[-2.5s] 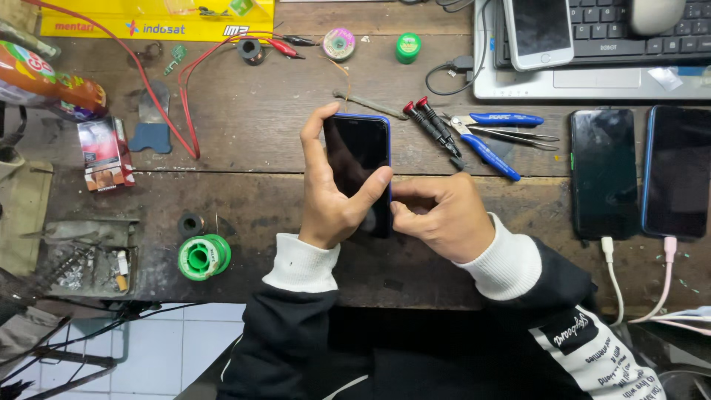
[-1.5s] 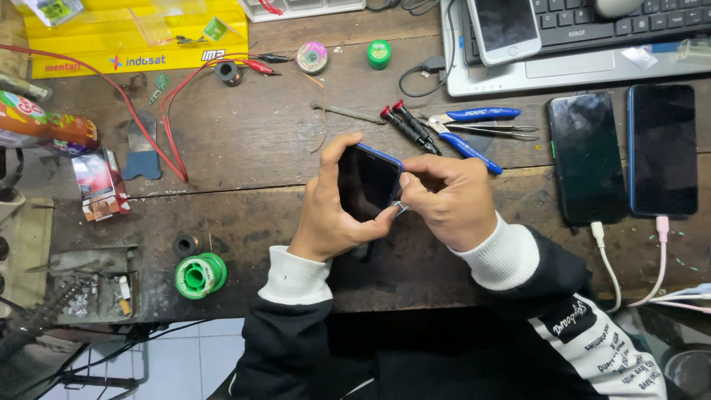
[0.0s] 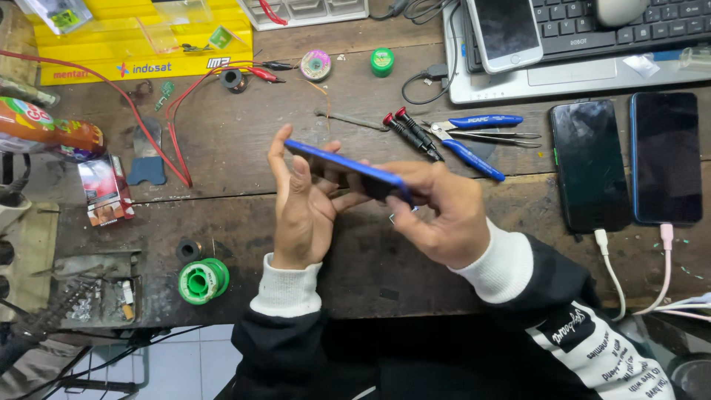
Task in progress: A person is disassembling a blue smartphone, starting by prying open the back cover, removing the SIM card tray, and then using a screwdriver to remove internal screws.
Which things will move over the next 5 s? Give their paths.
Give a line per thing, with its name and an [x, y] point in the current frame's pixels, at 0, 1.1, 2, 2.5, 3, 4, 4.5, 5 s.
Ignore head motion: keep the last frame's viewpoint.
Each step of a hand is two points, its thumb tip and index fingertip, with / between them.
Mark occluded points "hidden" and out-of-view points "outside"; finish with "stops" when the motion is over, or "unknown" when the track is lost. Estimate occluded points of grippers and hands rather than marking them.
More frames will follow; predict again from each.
blue smartphone: [349, 172] [334, 187] [340, 193] [331, 188] [334, 190] [329, 191] [336, 194] [339, 192]
left hand: [299, 156]/[289, 128] [322, 160]/[294, 161] [335, 172]/[297, 162] [316, 160]/[289, 161] [321, 160]/[293, 160] [328, 170]/[285, 160] [346, 180]/[297, 157] [357, 181]/[305, 156]
right hand: [388, 200]/[392, 180] [393, 209]/[380, 200] [399, 203]/[383, 205] [383, 214]/[373, 206] [385, 214]/[380, 211] [393, 220]/[381, 212] [396, 231]/[383, 221] [392, 230]/[385, 223]

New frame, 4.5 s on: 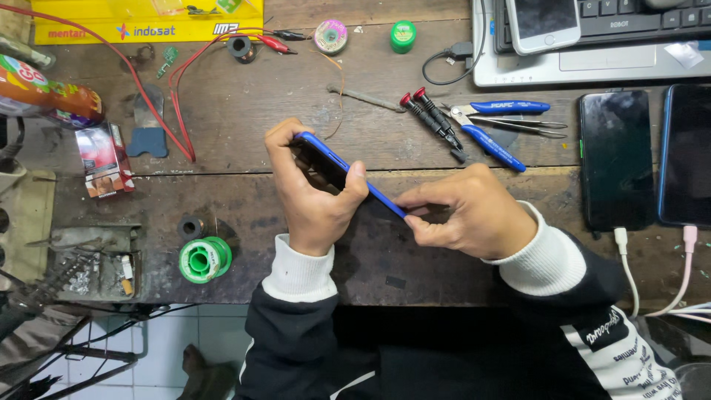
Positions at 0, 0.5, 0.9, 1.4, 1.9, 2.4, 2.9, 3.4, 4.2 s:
blue smartphone: [348, 176] [352, 174] [358, 176] [379, 196] [382, 200] [387, 202] [355, 191] [414, 174] [408, 190]
SIM card tray: hidden hidden [413, 208] [429, 198] [416, 206] [421, 206] [414, 202] stops
left hand: [360, 162]/[308, 134] [372, 163]/[318, 133] [392, 175]/[343, 134] [405, 205]/[376, 138] [414, 212]/[393, 143] [404, 226]/[408, 160] [354, 151]/[348, 131] [422, 242]/[391, 122] [408, 221]/[414, 171]
right hand: [409, 218]/[396, 207] [404, 217]/[397, 209] [397, 209]/[385, 193] [390, 184]/[381, 170] [401, 167]/[393, 156] [411, 182]/[401, 171] [352, 264]/[342, 217] [416, 221]/[445, 115] [416, 222]/[453, 173]

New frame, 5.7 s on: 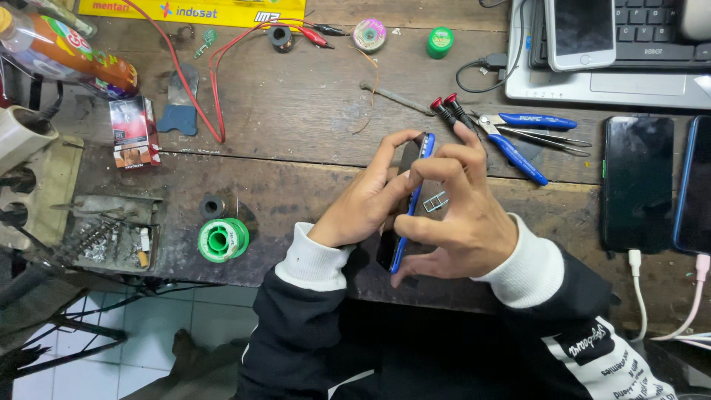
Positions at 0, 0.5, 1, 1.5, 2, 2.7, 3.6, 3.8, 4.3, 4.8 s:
blue smartphone: [407, 202] [409, 197] [487, 192] [422, 224] [418, 223] [435, 230] [419, 203] [419, 203] [397, 162] [417, 184]
left hand: [418, 173]/[421, 137] [410, 164]/[421, 147] [463, 253]/[459, 142] [441, 206]/[450, 165] [433, 206]/[445, 158] [434, 210]/[438, 186] [426, 208]/[422, 203] [431, 206]/[426, 203] [421, 190]/[413, 184] [413, 179]/[422, 145]
right hand: [387, 286]/[402, 229] [376, 252]/[396, 252] [520, 193]/[546, 200] [422, 299]/[438, 226] [418, 288]/[434, 223] [424, 235]/[460, 223] [439, 153]/[451, 177] [449, 156]/[445, 170] [466, 134]/[492, 112] [420, 226]/[474, 173]

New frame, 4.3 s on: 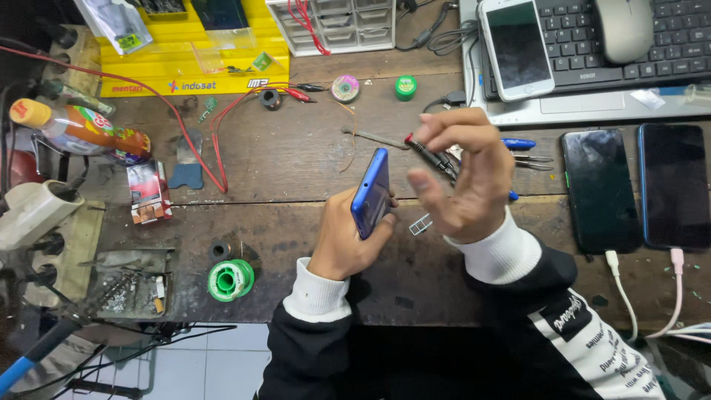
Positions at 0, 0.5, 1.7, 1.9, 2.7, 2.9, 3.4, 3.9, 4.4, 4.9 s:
blue smartphone: [371, 194] [385, 212] [394, 201] [397, 199] [381, 190] [376, 184] [375, 186] [332, 189] [308, 172] [318, 174]
blue-handled flush cutters: [498, 156] [498, 156] [498, 156] [498, 156] [498, 156] [498, 156] [498, 156] [498, 156] [498, 156] [486, 145]
left hand: [394, 217]/[388, 212] [386, 207]/[389, 178] [396, 209]/[391, 200] [393, 222]/[393, 197] [382, 205]/[371, 164] [385, 202]/[372, 169] [352, 190]/[380, 144] [301, 188]/[357, 147] [278, 174]/[325, 134] [293, 170]/[332, 137]
right hand: [410, 169]/[431, 149] [387, 247]/[424, 199] [389, 203]/[432, 196] [395, 192]/[434, 208] [411, 175]/[387, 149] [400, 183]/[400, 146] [399, 174]/[421, 140] [514, 134]/[532, 90] [488, 198]/[507, 156] [512, 171]/[488, 165]

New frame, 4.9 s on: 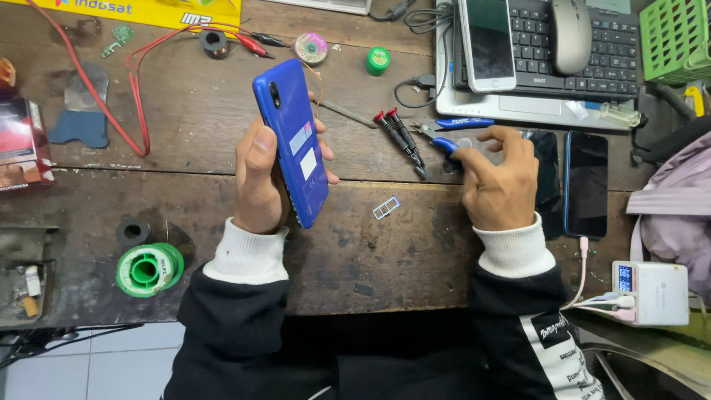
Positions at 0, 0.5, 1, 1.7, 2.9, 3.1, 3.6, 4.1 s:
blue smartphone: [293, 142] [296, 150] [307, 152] [335, 154] [363, 180] [365, 182] [365, 188] [366, 197]
black teardrop-shaped pry tool: hidden [438, 203] [444, 232] [447, 228] [446, 156] [447, 158] [437, 172] [444, 170]
left hand: [270, 133]/[308, 100] [273, 139]/[314, 105] [294, 144]/[321, 109] [358, 194]/[332, 115] [364, 213]/[378, 143] [366, 216]/[380, 147] [371, 216]/[385, 154] [367, 227]/[388, 163]
right hand: [475, 162]/[456, 154] [432, 229]/[436, 204] [441, 250]/[445, 229] [435, 251]/[445, 209] [448, 150]/[413, 167] [445, 161]/[407, 171] [426, 164]/[410, 174] [441, 172]/[406, 193]

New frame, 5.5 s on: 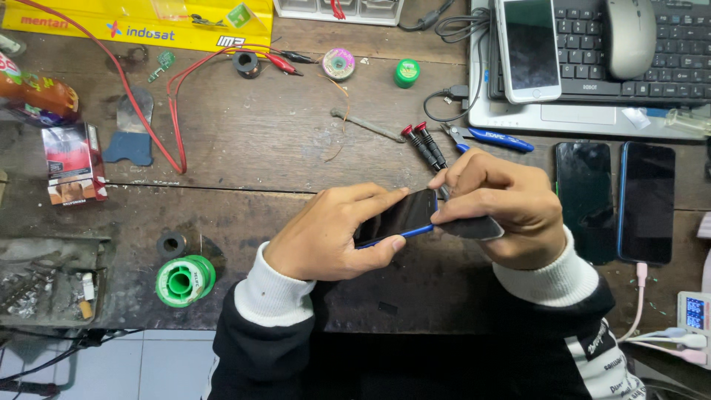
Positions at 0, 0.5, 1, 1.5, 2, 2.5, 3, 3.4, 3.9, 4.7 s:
blue smartphone: [394, 219] [400, 221] [390, 215] [383, 221] [381, 183] [384, 195] [386, 194] [388, 197] [399, 204] [352, 181]
black teardrop-shaped pry tool: [471, 227] [451, 244] [424, 239] [484, 158] [486, 171] [468, 220] [462, 213] [464, 220] [444, 228] [442, 153]
left hand: [399, 243]/[407, 193] [410, 243]/[403, 194] [396, 248]/[399, 172] [401, 235]/[404, 151] [414, 206]/[354, 129] [423, 200]/[351, 147] [424, 197]/[355, 149] [424, 191]/[356, 155] [412, 200]/[374, 177] [385, 185]/[323, 120]
right hand: [439, 233]/[435, 222] [470, 208]/[439, 225] [449, 212]/[411, 226] [450, 171]/[462, 154] [452, 177]/[443, 154] [430, 205]/[446, 203] [432, 202]/[444, 206] [441, 195]/[451, 203] [465, 192]/[451, 209] [435, 173]/[440, 171]

